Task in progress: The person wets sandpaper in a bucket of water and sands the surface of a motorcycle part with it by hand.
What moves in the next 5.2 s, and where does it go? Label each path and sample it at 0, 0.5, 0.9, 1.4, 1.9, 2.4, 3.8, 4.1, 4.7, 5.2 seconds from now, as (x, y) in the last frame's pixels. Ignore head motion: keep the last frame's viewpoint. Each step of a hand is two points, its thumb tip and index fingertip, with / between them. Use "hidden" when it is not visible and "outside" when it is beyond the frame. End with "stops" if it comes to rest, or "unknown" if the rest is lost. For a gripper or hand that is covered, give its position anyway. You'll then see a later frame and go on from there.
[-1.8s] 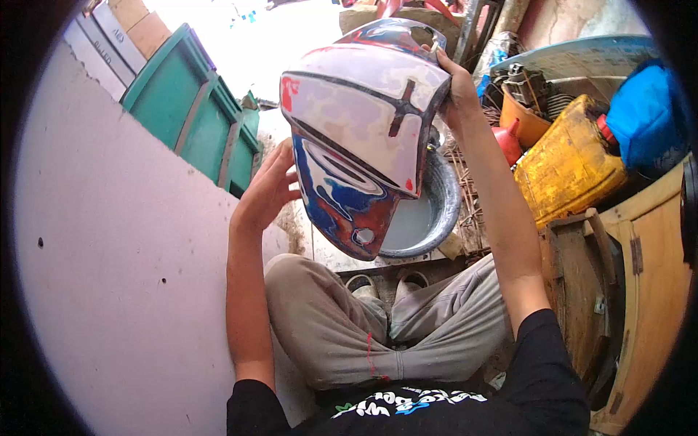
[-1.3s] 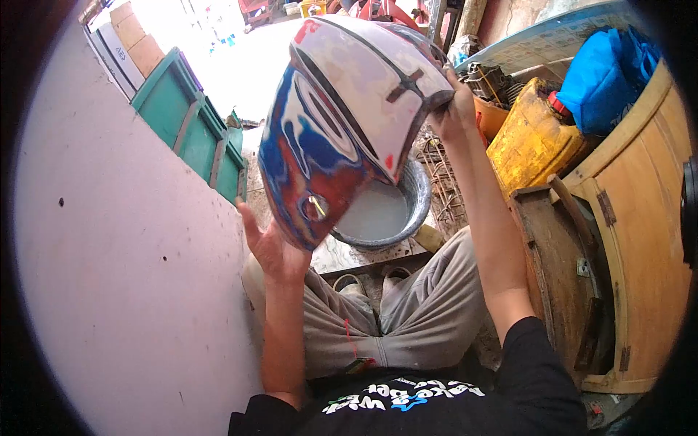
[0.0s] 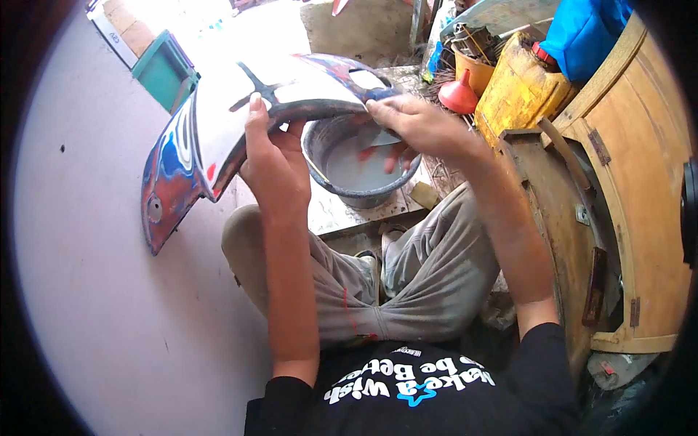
red, blue and white motorcycle fairing: (245, 114) (269, 113) (283, 116) (296, 122) (302, 116) (279, 126) (295, 140) (301, 140) (307, 139) (307, 143)
yellow and gray sandpaper piece: (384, 138) (406, 124) (386, 111) (354, 91) (313, 69) (291, 87) (282, 124) (299, 101) (313, 95) (301, 103)
left hand: (253, 103)/(262, 89) (296, 136)/(284, 112) (268, 132)/(268, 126) (260, 130)/(277, 124) (262, 106)/(302, 96) (248, 117)/(287, 103) (261, 139)/(289, 121) (296, 146)/(308, 127) (324, 160)/(326, 144) (324, 162)/(318, 141)
right hand: (368, 109)/(362, 121) (404, 124)/(401, 118) (378, 177)/(377, 178) (367, 191)/(365, 193) (335, 77)/(317, 70) (303, 108)/(292, 95) (317, 138)/(296, 130) (320, 131)/(294, 111) (328, 125)/(311, 104) (332, 135)/(309, 111)

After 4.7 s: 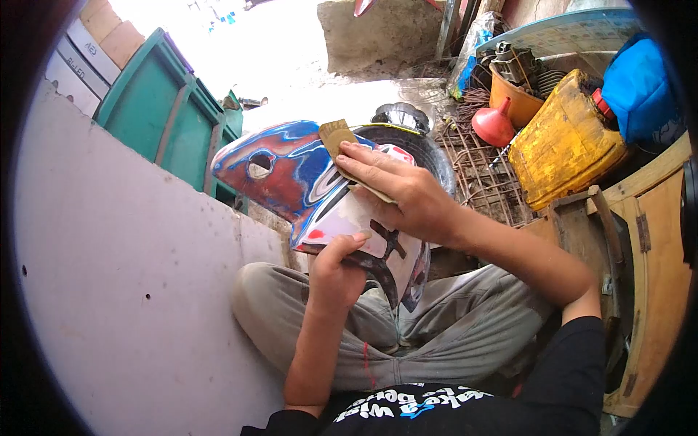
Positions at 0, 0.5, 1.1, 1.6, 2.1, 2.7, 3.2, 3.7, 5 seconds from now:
red, blue and white motorcycle fairing: (333, 205) (333, 210) (349, 206) (341, 213) (339, 213) (337, 213) stops
yellow and gray sandpaper piece: (342, 147) (326, 158) (357, 144) (337, 163) (328, 165) (332, 162) (339, 156) (335, 156) (361, 131)
left hand: (354, 237)/(357, 212) (355, 240)/(346, 206) (364, 234)/(362, 204) (358, 239)/(350, 207) (360, 232)/(349, 202) (354, 230)/(340, 204) (350, 229)/(337, 203) (356, 236)/(345, 205) (341, 241)/(343, 210)
right hand: (362, 192)/(340, 161) (366, 208)/(337, 173) (383, 182)/(361, 154) (373, 201)/(348, 180) (365, 196)/(340, 175) (364, 196)/(339, 172) (368, 190)/(344, 169) (369, 189)/(344, 164) (382, 124)/(374, 125)

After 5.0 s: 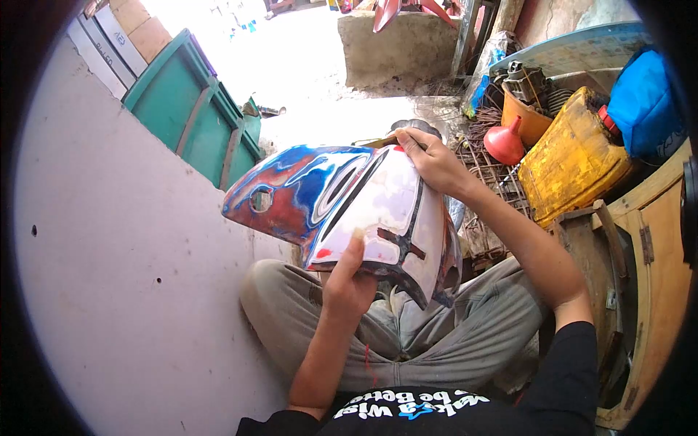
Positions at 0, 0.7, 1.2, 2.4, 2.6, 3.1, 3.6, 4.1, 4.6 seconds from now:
red, blue and white motorcycle fairing: (349, 213) (349, 242) (336, 246) (341, 229) (333, 226) (328, 242) (326, 244) (335, 248) (332, 246)
yellow and gray sandpaper piece: (377, 142) (375, 168) (311, 228) (354, 167) (314, 217) (306, 237) (313, 219) (349, 180) (339, 178)
left hand: (353, 242)/(357, 214) (266, 250)/(323, 201) (235, 255)/(298, 200) (224, 207)/(289, 180) (218, 218)/(288, 180) (223, 243)/(293, 202) (233, 246)/(292, 203) (222, 250)/(288, 200) (220, 262)/(284, 203)
right hand: (397, 136)/(390, 137) (388, 158)/(381, 161) (363, 264)/(330, 245) (388, 196)/(364, 173) (361, 253)/(338, 234) (352, 278)/(325, 256) (358, 259)/(328, 241) (369, 232)/(351, 209) (370, 223)/(349, 198)

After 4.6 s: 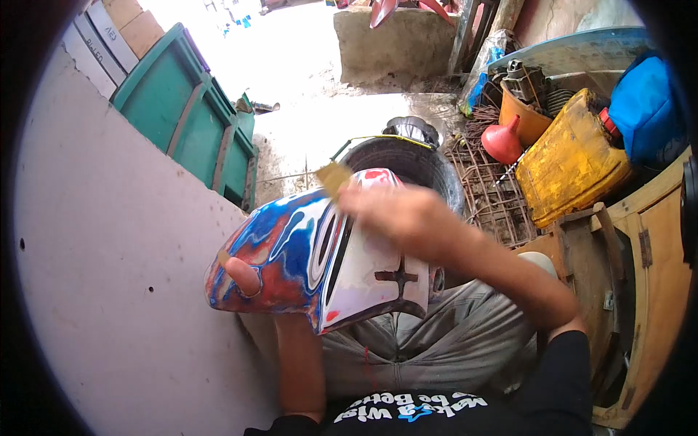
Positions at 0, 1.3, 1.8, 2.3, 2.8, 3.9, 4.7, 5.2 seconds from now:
yellow and gray sandpaper piece: (335, 180) (301, 249) (361, 206) (369, 212) (409, 231) (395, 201) (346, 238) (349, 246)
left hand: (211, 269)/(277, 205) (211, 262)/(281, 202) (217, 258)/(278, 202) (212, 257)/(275, 205) (215, 257)/(286, 200) (224, 255)/(284, 202) (218, 258)/(280, 206) (225, 260)/(277, 208)
right hand: (367, 227)/(345, 201) (349, 281)/(322, 264) (387, 175)/(373, 158) (396, 202)/(386, 190) (401, 210)/(382, 207) (391, 193)/(385, 180) (375, 251)/(343, 226) (360, 262)/(343, 233)

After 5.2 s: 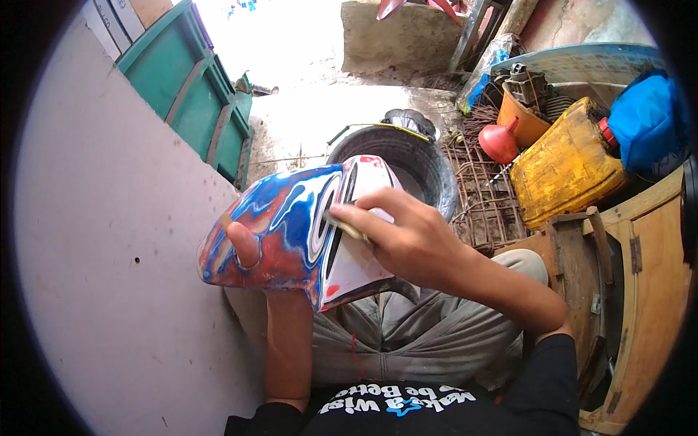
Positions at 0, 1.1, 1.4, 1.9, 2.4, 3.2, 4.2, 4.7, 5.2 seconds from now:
yellow and gray sandpaper piece: (345, 225) (332, 205) (332, 223) (375, 194) (385, 207) (399, 186) (377, 200) (385, 174) (382, 201)
right hand: (355, 242)/(340, 210) (362, 228)/(342, 207) (361, 244)/(335, 225) (366, 212)/(392, 192) (371, 229)/(392, 205) (390, 169)/(390, 150) (361, 211)/(375, 160) (380, 179)/(384, 167) (373, 199)/(377, 179)

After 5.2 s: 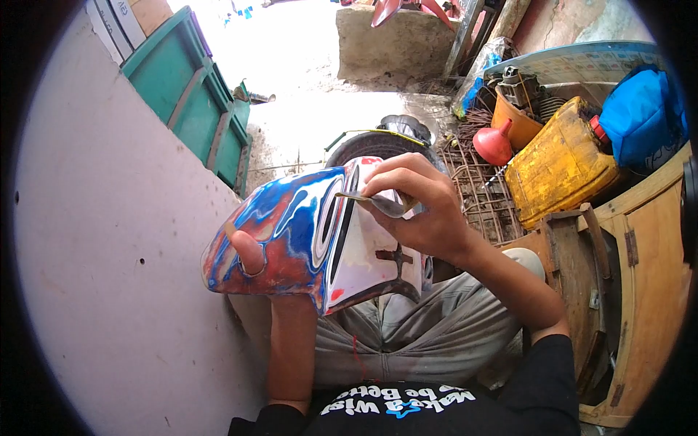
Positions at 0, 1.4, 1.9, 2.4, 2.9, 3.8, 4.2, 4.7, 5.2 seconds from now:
yellow and gray sandpaper piece: (376, 202) (364, 206) (347, 244) (352, 226) (343, 228) (333, 298) (319, 234) (346, 217) (360, 196)
left hand: (218, 239)/(282, 186) (211, 236)/(281, 185) (202, 241)/(265, 187) (215, 239)/(283, 182) (209, 235)/(259, 183) (204, 235)/(279, 186) (218, 249)/(281, 188) (207, 231)/(281, 191) (204, 239)/(264, 186)
right hand: (367, 200)/(371, 180) (396, 233)/(371, 213) (357, 254)/(328, 224) (359, 242)/(334, 206) (345, 231)/(316, 202) (345, 245)/(321, 218) (327, 232)/(295, 207) (337, 255)/(311, 228) (354, 221)/(331, 201)

